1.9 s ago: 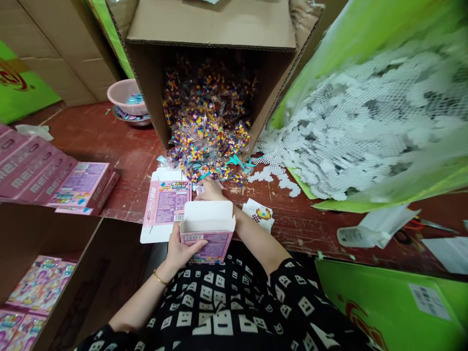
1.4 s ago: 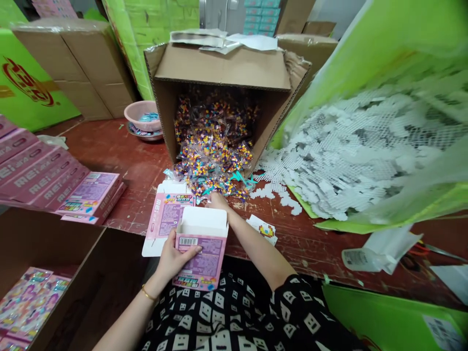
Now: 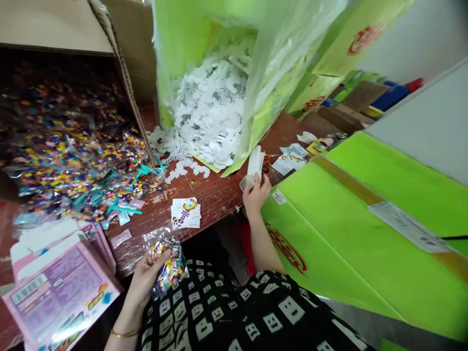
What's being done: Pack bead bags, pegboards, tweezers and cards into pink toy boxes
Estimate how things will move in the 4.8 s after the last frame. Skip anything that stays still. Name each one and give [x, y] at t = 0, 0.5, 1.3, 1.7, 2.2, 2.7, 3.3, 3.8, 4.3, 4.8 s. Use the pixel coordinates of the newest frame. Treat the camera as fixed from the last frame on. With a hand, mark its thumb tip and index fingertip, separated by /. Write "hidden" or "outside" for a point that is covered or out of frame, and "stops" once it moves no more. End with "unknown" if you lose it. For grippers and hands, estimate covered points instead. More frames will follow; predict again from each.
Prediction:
clear bag of beads: [167, 262] [166, 260] [145, 251] [145, 246] [135, 252] [138, 263] [150, 256] [149, 262] hidden hidden
white pattern card: [186, 212] [186, 212] [184, 213] [185, 209] [158, 230] [124, 245] [141, 237] [141, 244] hidden hidden
white plastic pegboard: hidden hidden hidden hidden hidden hidden [144, 211] [125, 253] [105, 258] [11, 256]
teal plastic tweezers: hidden hidden hidden hidden hidden hidden hidden [116, 210] [114, 235] [49, 250]
left hand: [173, 254]/[168, 252] [169, 247]/[167, 247] [148, 246]/[146, 241] [144, 243]/[147, 237] [121, 238]/[138, 232] [132, 246]/[126, 238] [129, 236]/[139, 233] [137, 249]/[132, 242] [128, 255]/[119, 242] [53, 261]/[50, 247]
right hand: [247, 181]/[253, 175] [252, 179]/[252, 175] [187, 208]/[189, 197] [190, 197]/[190, 199] [160, 224]/[165, 217] [154, 175]/[149, 170] [158, 224]/[139, 218] [129, 214]/[118, 210] [114, 263]/[117, 230] [7, 264]/[25, 243]

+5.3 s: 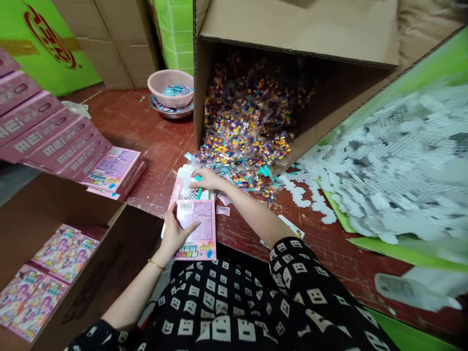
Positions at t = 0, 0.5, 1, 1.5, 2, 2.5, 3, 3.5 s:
pink toy box: [195, 227] [232, 271] [255, 278] [261, 289] [259, 285] [217, 198] [105, 167] [105, 167]
pink toy box: hidden [187, 206] [187, 206] [187, 206] [187, 206] [187, 206] [190, 204] [211, 201]
white plastic pegboard: [190, 188] [228, 218] hidden hidden hidden hidden hidden hidden
teal plastic tweezers: [199, 185] [245, 230] hidden hidden hidden hidden hidden hidden
left hand: [198, 224]/[176, 204] [232, 237]/[220, 228] [237, 237]/[222, 214] [246, 245]/[235, 235] [250, 248]/[239, 232] [204, 220]/[200, 212] [171, 209]/[159, 198] [206, 211]/[190, 185]
right hand: [187, 188]/[191, 180] [237, 221]/[230, 203] [265, 241]/[259, 228] [267, 252]/[269, 234] [265, 260]/[254, 244] [246, 193]/[248, 175] [195, 191]/[195, 184] [212, 181]/[216, 183]

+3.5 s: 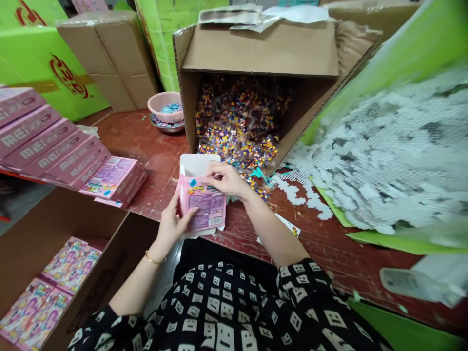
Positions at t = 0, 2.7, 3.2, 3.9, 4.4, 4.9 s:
pink toy box: [203, 200] [208, 236] [221, 246] [208, 217] [232, 239] [230, 240]
clear bag of beads: hidden hidden hidden hidden [266, 228] [252, 247]
white pattern card: [290, 228] [290, 228] [290, 228] [290, 228] [290, 228] [280, 231]
left hand: [198, 209]/[185, 187] [196, 233]/[194, 226] [212, 241]/[207, 232] [202, 209]/[184, 192] [242, 233]/[227, 202] [261, 247]/[256, 232]
right hand: [200, 180]/[205, 183] [225, 211]/[223, 208] [269, 201]/[262, 196] [253, 181]/[250, 173] [269, 212]/[262, 205] [287, 224]/[290, 225]

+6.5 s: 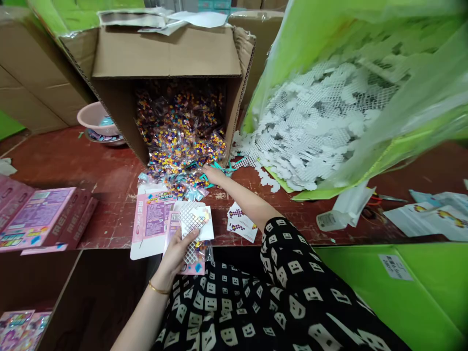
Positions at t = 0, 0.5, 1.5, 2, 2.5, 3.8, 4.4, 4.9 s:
pink toy box: [183, 246] [183, 246] [183, 246] [183, 246] [183, 239] [188, 258] [201, 261] [203, 267]
white pattern card: [204, 223] [195, 206] [209, 216] [215, 233] hidden hidden hidden hidden
white plastic pegboard: [192, 220] [184, 217] [193, 217] [197, 224] [195, 185] hidden hidden hidden
teal plastic tweezers: [207, 179] [195, 210] [201, 214] [207, 230] [196, 192] hidden hidden hidden
left hand: [198, 229]/[196, 221] [194, 218]/[193, 213] [206, 226]/[201, 218] [209, 233]/[202, 218] [172, 218]/[160, 210] [181, 230]/[174, 226] [197, 232]/[182, 223] [195, 233]/[188, 236]
right hand: [207, 175]/[201, 174] [203, 225]/[189, 214] [192, 268]/[204, 225] [198, 228]/[192, 207] [193, 182]/[197, 178] [189, 232]/[198, 227] [206, 230]/[207, 218] [208, 228]/[202, 226]

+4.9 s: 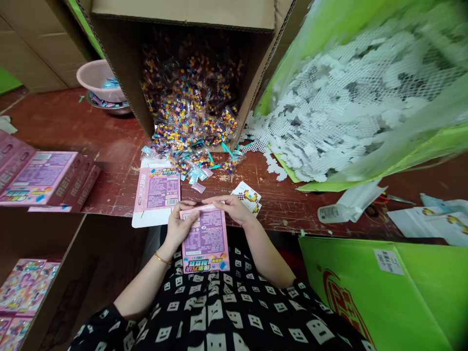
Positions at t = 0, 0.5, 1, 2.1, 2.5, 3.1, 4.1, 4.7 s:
pink toy box: [204, 239] [211, 191] [17, 181] [25, 179] stops
pink toy box: [156, 193] [156, 193] [156, 193] [139, 181] [183, 212] [209, 231] [212, 232] [222, 253]
left hand: [197, 209]/[190, 211] [193, 213]/[201, 209] [19, 189]/[36, 185] [133, 191]/[137, 192] [153, 189]/[162, 189] [204, 200]/[191, 194] [206, 202]/[198, 201] [199, 243]/[205, 236]
right hand: [211, 205]/[204, 203] [229, 175]/[228, 168] [199, 194]/[199, 191] [148, 159]/[154, 149] [182, 174]/[181, 171] [220, 197]/[218, 191] [220, 217]/[215, 197] [214, 238]/[223, 241]

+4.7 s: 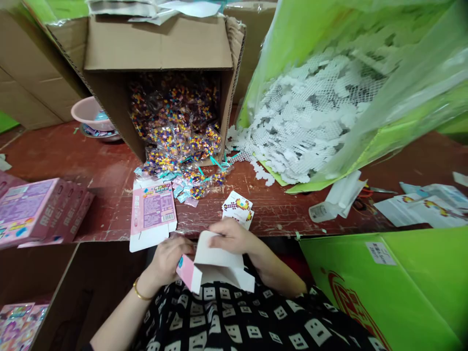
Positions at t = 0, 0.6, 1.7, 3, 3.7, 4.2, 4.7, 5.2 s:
pink toy box: [214, 265] [175, 238] [158, 226] [155, 229] stops
clear bag of beads: hidden hidden [164, 148] [203, 227] [204, 223] [204, 222] [204, 226] [207, 237]
white pattern card: [238, 206] [238, 206] hidden [238, 204] [242, 197] [240, 197] [222, 217] [206, 214]
left hand: [191, 258]/[197, 250] [177, 239]/[166, 234] [157, 218]/[138, 206] [208, 220]/[202, 217] [203, 216]/[199, 216] [204, 217]/[200, 216] [203, 215]/[204, 212] [205, 219]/[201, 213]
right hand: [203, 250]/[215, 252] [194, 204]/[188, 202] [160, 156]/[155, 149] [243, 204]/[248, 201] [256, 197]/[255, 198] [254, 193]/[253, 194] [233, 207]/[231, 208] [239, 186]/[243, 191]

